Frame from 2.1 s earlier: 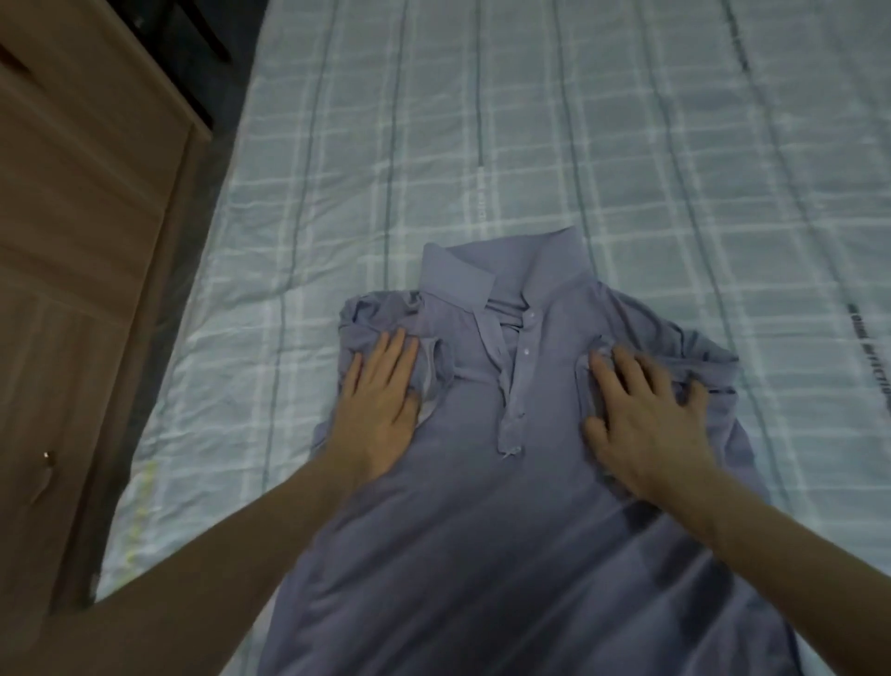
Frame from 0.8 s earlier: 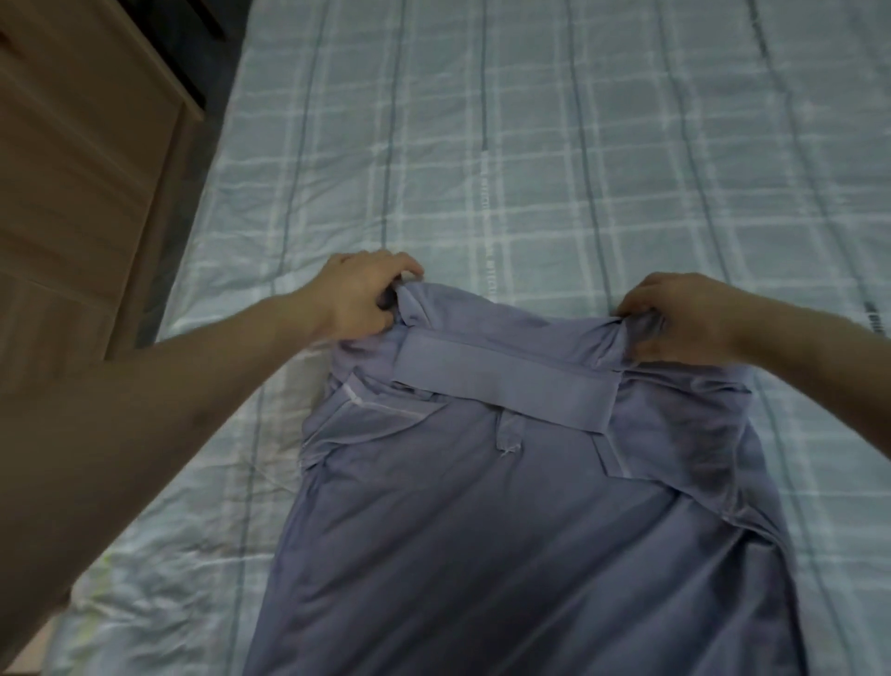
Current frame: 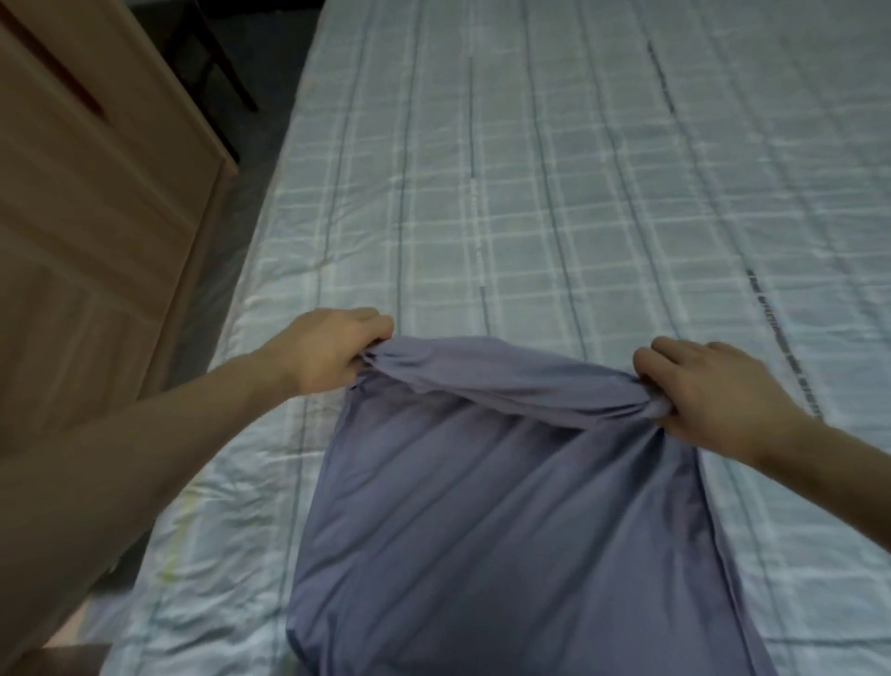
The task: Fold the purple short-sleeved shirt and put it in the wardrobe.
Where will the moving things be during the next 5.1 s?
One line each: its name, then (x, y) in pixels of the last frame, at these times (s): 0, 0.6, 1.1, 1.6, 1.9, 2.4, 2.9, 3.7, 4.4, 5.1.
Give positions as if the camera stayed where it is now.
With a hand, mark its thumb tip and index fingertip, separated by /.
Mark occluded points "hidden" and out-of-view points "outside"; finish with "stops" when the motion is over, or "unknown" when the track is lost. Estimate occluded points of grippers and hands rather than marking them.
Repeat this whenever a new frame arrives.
purple short-sleeved polo shirt: (515, 523) (520, 566) (522, 565) (533, 578) (537, 672) (533, 670) (531, 663) (532, 651) (539, 648) outside
left hand: (360, 358)/(375, 345) (409, 403)/(416, 374) (404, 418)/(414, 369) (360, 409)/(379, 389) outside/(358, 634) (331, 550)/(311, 554) (337, 528)/(331, 502) (498, 674)/(509, 607) outside/(523, 610) outside/(533, 668)
right hand: (670, 413)/(656, 378) (619, 438)/(631, 399) (621, 449)/(629, 392) (718, 447)/(705, 405) outside/(729, 652) (705, 602)/(749, 603) (731, 566)/(751, 529) (559, 647)/(569, 579) (649, 608)/(653, 559) outside

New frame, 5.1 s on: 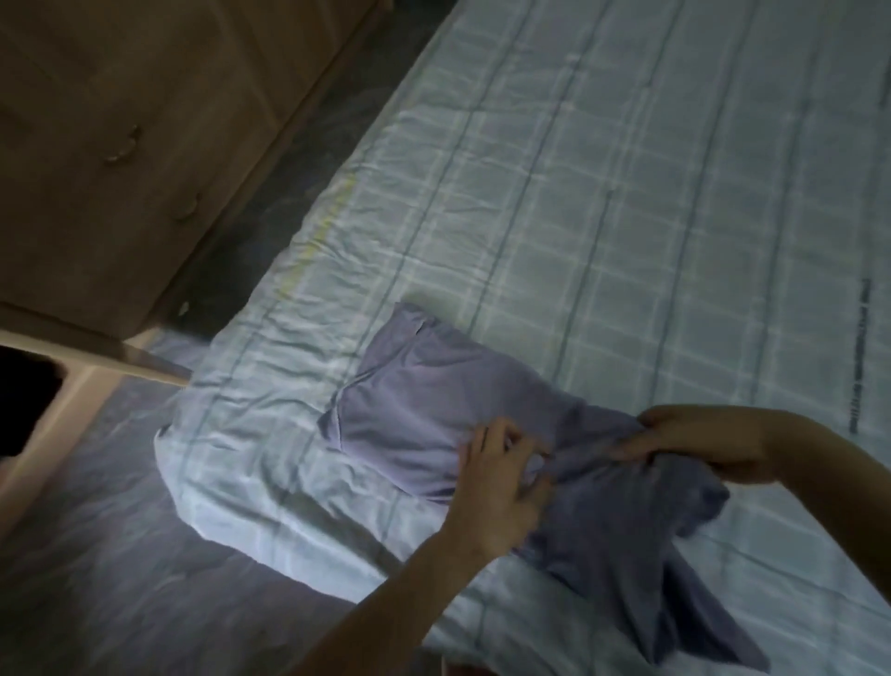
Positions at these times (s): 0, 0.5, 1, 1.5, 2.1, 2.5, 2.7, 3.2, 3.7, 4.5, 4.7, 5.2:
purple short-sleeved polo shirt: (543, 467) (417, 409) (426, 408) (435, 413) (439, 413) (432, 419) (431, 407) (155, 218) hidden hidden hidden hidden
left hand: (541, 472)/(539, 461) (369, 343)/(365, 369) (351, 348)/(349, 331) (397, 399)/(415, 367) (424, 363)/(440, 332) (417, 348)/(427, 332) (397, 350)/(414, 325) (118, 188)/(115, 153) unknown
right hand: (608, 468)/(603, 482) (464, 374)/(448, 371) (324, 435)/(329, 419) (475, 432)/(498, 393) (487, 401)/(511, 366) (506, 392)/(519, 386) (512, 387)/(528, 379) (463, 169)/(518, 125) unknown

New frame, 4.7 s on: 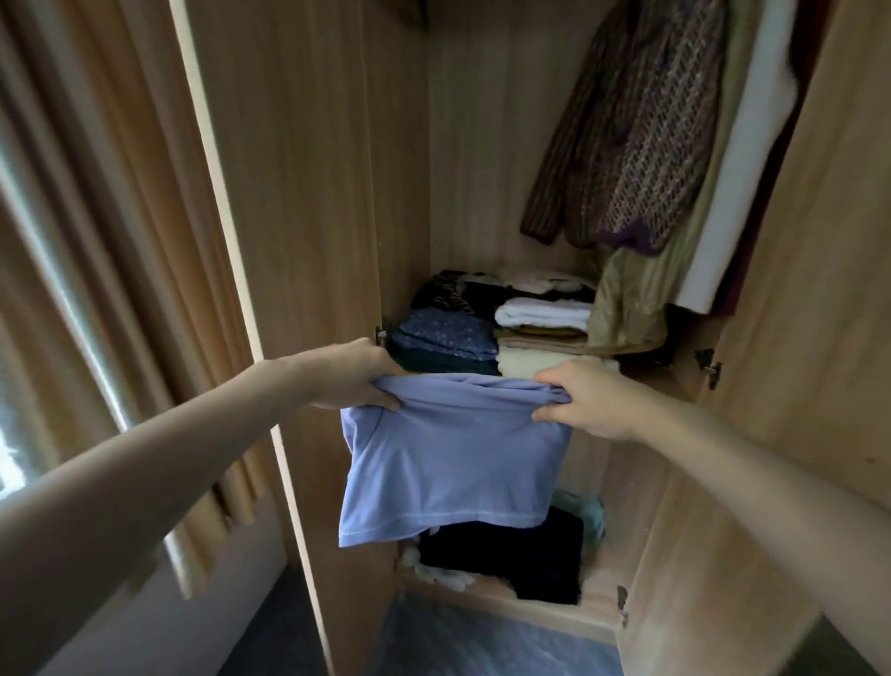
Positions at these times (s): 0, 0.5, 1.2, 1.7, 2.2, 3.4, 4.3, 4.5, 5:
purple short-sleeved polo shirt: (452, 453) (469, 386) (450, 328) (445, 321) (449, 339) (447, 345) (443, 329) stops
left hand: (401, 400)/(382, 397) (429, 341)/(424, 339) (423, 293)/(422, 298) (426, 290)/(425, 292) (445, 293)/(448, 283) (443, 322)/(445, 311) (453, 349)/(450, 326) (456, 364)/(447, 343) (371, 393)/(358, 373)
right hand: (530, 412)/(568, 401) (525, 350)/(542, 344) (488, 308)/(506, 302) (483, 302)/(497, 292) (481, 307)/(477, 292) (458, 327)/(467, 326) (474, 350)/(486, 334) (471, 369)/(480, 350) (403, 391)/(412, 366)

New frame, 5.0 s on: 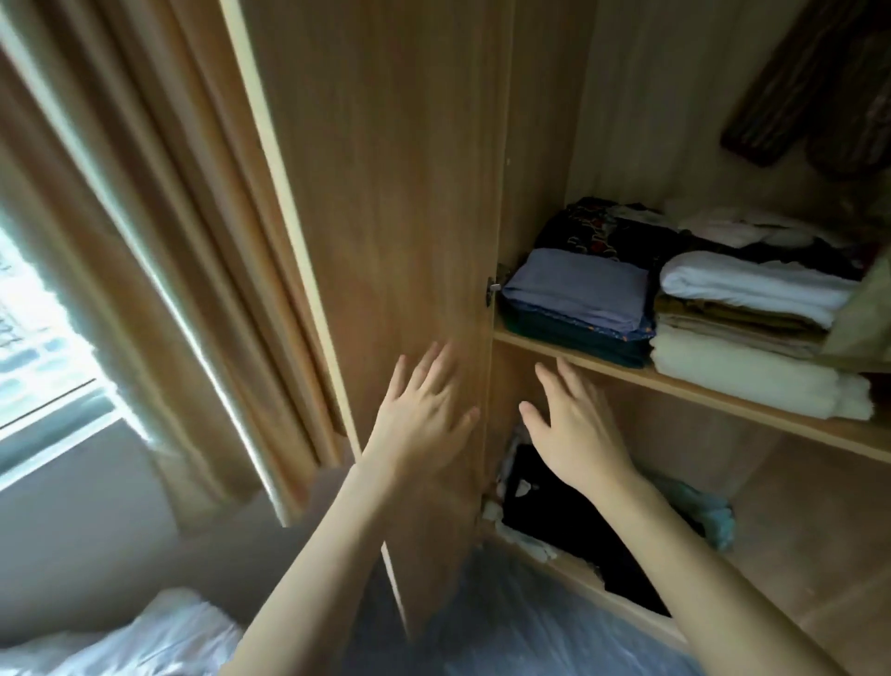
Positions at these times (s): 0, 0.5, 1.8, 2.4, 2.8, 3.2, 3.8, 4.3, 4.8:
wooden wardrobe door: (404, 279) (440, 248) (586, 261) (604, 255) (593, 246) (592, 227) (613, 202) (612, 182) (615, 199)
left hand: (478, 405)/(462, 361) (367, 382)/(365, 320) (655, 425)/(675, 392) (686, 416)/(727, 371) (687, 408)/(720, 363) (678, 381)/(717, 332) (671, 343)/(739, 310) (681, 326)/(749, 289) (676, 340)/(706, 316)
right hand: (523, 400)/(540, 360) (408, 386)/(432, 353) outside outside outside outside (781, 367)/(825, 361) (764, 316)/(808, 311) (757, 309)/(799, 304)

